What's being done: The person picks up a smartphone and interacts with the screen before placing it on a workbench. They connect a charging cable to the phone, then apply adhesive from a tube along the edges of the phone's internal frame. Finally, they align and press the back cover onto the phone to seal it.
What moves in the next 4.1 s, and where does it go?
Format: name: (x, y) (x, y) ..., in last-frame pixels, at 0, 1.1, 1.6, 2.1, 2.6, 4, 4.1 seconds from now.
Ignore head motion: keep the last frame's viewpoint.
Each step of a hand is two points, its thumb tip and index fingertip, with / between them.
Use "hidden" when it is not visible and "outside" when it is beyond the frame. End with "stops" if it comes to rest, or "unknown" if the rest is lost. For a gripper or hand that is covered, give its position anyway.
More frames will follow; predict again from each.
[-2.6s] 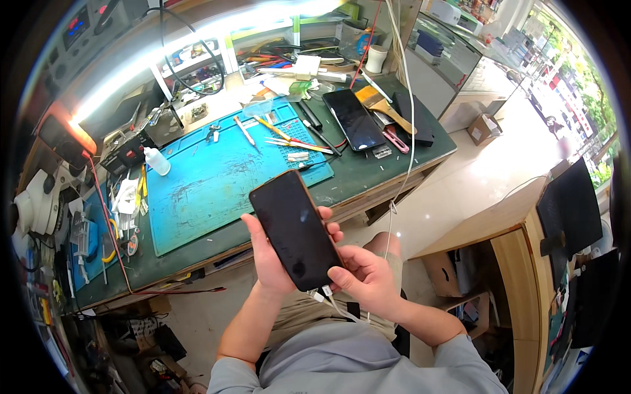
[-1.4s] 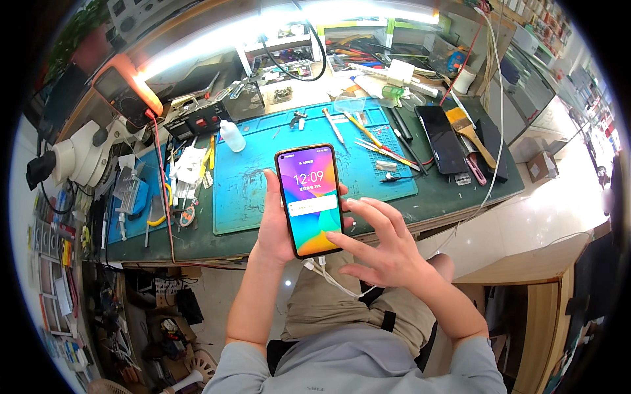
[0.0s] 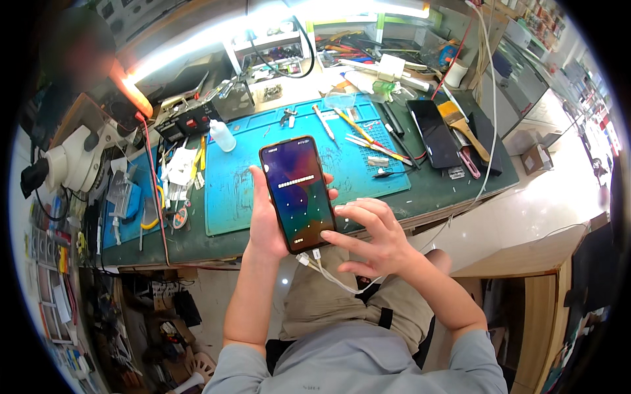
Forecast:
smartphone with orange-edged case: (299, 194) (294, 193) (296, 190) (313, 168) stops
left hand: (247, 167)/(314, 161) (244, 168)/(309, 165) (250, 169)/(308, 155) (135, 144)/(140, 135) (197, 192)/(206, 172) (188, 218)/(163, 195) (191, 216)/(167, 193)
right hand: (337, 267)/(328, 234) (354, 233)/(356, 207) (338, 218)/(344, 194) (336, 178)/(342, 175) (477, 239)/(470, 216) (411, 190)/(407, 176) (406, 181)/(404, 167)

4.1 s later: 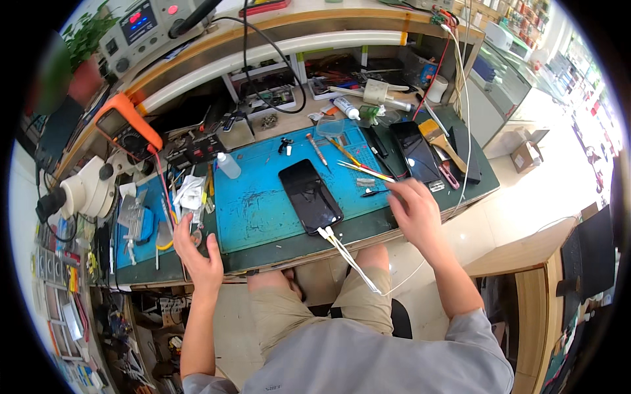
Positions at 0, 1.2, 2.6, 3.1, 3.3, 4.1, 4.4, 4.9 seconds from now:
yellow precision screwdriver: (345, 153) (262, 248) (360, 251) (349, 224) (337, 157) hidden hidden hidden
rose-silver precision screwdriver: (317, 152) (317, 152) (406, 158) (291, 207) (287, 151) (284, 83) hidden hidden
left hand: (208, 236)/(186, 217) (273, 262)/(296, 259) (344, 241)/(337, 219) (291, 197)/(314, 199) (279, 168)/(296, 159) (272, 195)/(265, 182) (276, 207)/(268, 192) (278, 204)/(272, 190)
right hand: (392, 198)/(390, 186) (289, 259)/(255, 242) (409, 165)/(424, 164) (311, 203)/(295, 186) (296, 166)/(305, 165) (284, 96)/(293, 92) (259, 87)/(267, 78) (267, 87)/(274, 81)

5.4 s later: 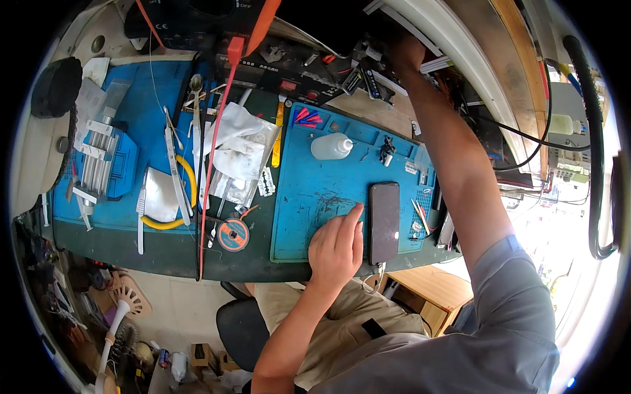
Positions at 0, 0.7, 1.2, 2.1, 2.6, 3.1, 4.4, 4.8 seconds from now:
silver metal clamp fixture: (97, 162) (97, 162) (97, 162) (112, 149) (441, 281) (537, 171) (554, 130) (554, 130)
left hand: (357, 223)/(358, 205) (360, 218)/(360, 200) (362, 226)/(365, 207) (115, 183)/(89, 146) (409, 315)/(407, 265) (539, 130)/(548, 91) (425, 247)/(419, 229) (430, 310)/(429, 294)
right hand: (387, 32)/(398, 26) (383, 33)/(386, 23) (386, 40)/(394, 30) (387, 279)/(386, 244) (433, 319)/(440, 272) (534, 180)/(527, 160) (531, 189)/(540, 169) (434, 235)/(432, 219)

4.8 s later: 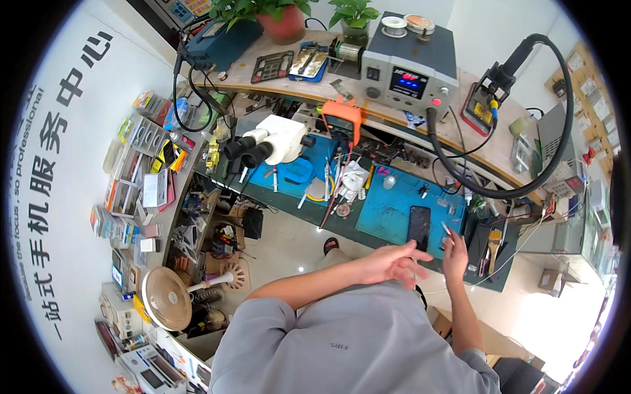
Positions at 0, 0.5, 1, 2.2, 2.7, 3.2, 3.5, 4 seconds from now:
blue octagonal holder: (295, 171) (303, 174) (304, 172) (276, 59) stops
left hand: (410, 246)/(423, 255) (307, 175)/(298, 157) (306, 168)/(298, 152) (273, 56)/(266, 61) (231, 99)/(232, 89) (311, 207)/(307, 206) (308, 184)/(303, 183) (303, 239)/(309, 236)
right hand: (448, 241)/(449, 233) (391, 274)/(398, 263) (396, 262)/(403, 249) (369, 255)/(377, 244) (359, 254)/(362, 254) (352, 262)/(357, 253) (356, 267)/(360, 259) (361, 263)/(358, 272)

